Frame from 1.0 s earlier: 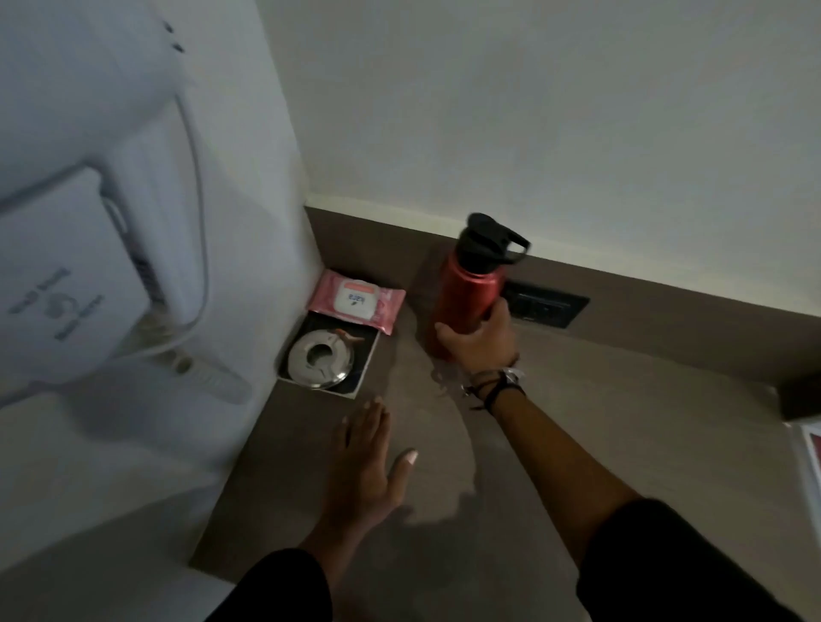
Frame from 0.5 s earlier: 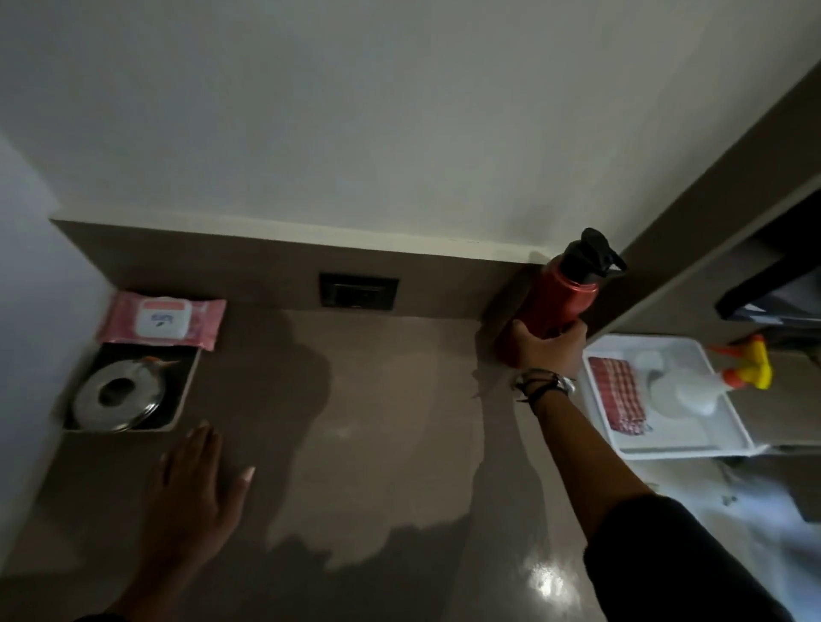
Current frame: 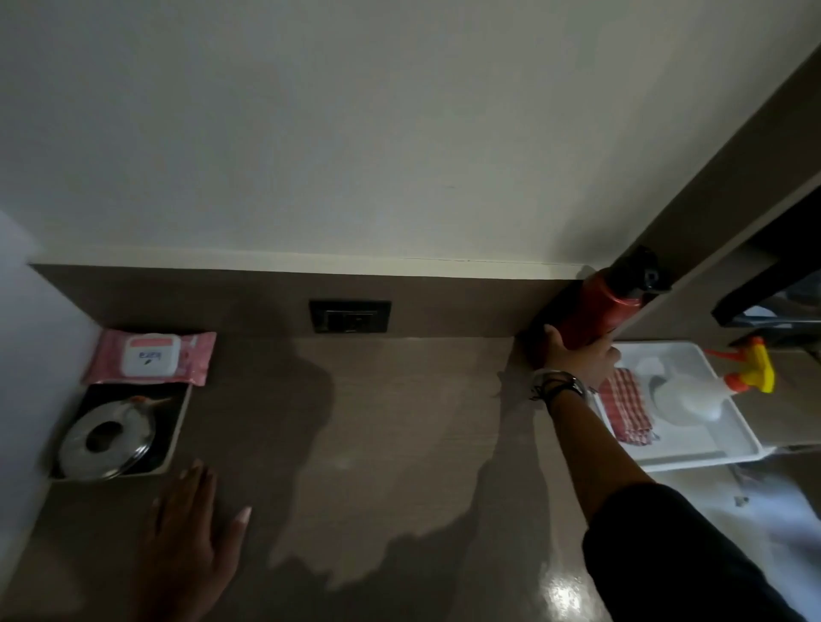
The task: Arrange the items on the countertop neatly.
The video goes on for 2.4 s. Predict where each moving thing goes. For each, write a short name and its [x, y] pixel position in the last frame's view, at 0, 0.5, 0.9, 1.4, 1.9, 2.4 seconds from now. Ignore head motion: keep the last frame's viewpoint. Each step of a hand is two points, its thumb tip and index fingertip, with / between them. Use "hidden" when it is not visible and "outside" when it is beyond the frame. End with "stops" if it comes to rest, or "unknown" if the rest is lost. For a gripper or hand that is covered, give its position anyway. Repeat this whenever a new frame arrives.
red water bottle with black lid: [600, 309] [362, 379] stops
pink wet wipes pack: [150, 357] [150, 357] [141, 361] [419, 389] [430, 381] [430, 381]
left hand: [247, 508]/[209, 482] [247, 510]/[215, 476] [248, 509]/[215, 474] [248, 510]/[214, 474] [246, 511]/[209, 473] [244, 528]/[218, 474]
right hand: [547, 326]/[601, 335] [208, 413]/[219, 369] [150, 393]/[153, 346] [400, 406]/[433, 386] [333, 379]/[379, 355] [89, 487]/[107, 397]

